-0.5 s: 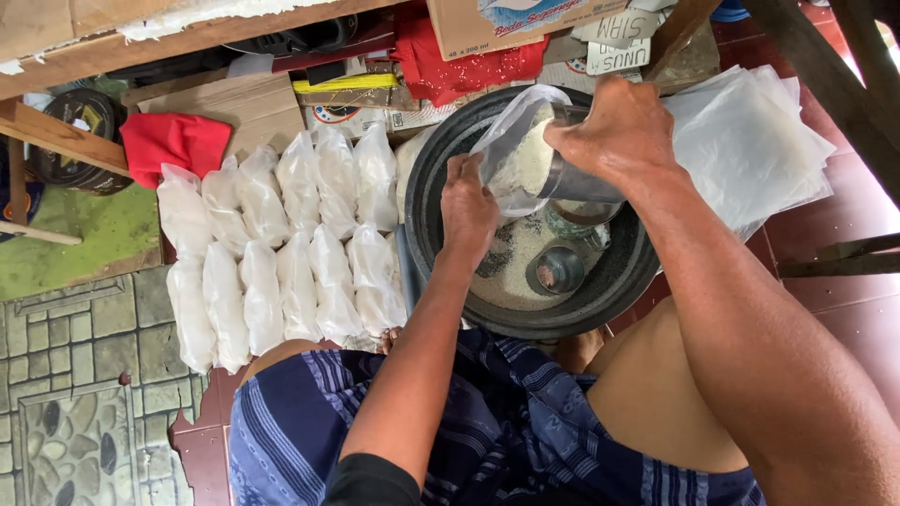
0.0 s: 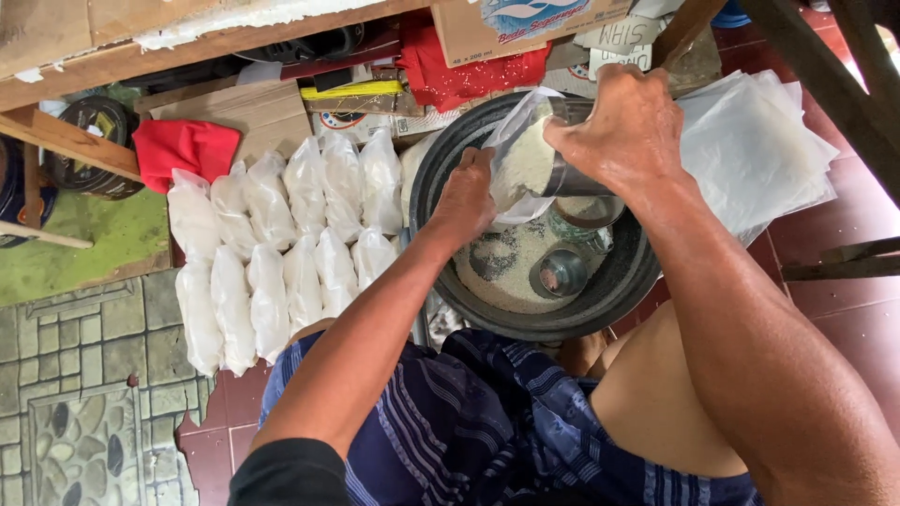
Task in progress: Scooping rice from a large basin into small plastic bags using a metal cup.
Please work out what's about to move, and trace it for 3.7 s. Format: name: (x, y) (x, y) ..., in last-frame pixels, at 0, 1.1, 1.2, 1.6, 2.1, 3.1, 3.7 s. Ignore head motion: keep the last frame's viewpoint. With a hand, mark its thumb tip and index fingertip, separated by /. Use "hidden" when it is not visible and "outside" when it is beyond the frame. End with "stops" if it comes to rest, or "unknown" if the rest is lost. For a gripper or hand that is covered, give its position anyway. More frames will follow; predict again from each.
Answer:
metal cup: (574, 148) (590, 112) (590, 106) (584, 101) (581, 88) (586, 74) (586, 73)
right hand: (563, 120)/(603, 110) (582, 84)/(618, 20) (579, 82)/(615, 9) (575, 81)/(607, 13) (574, 77)/(604, 8) (573, 69)/(606, 11) (569, 71)/(598, 8)

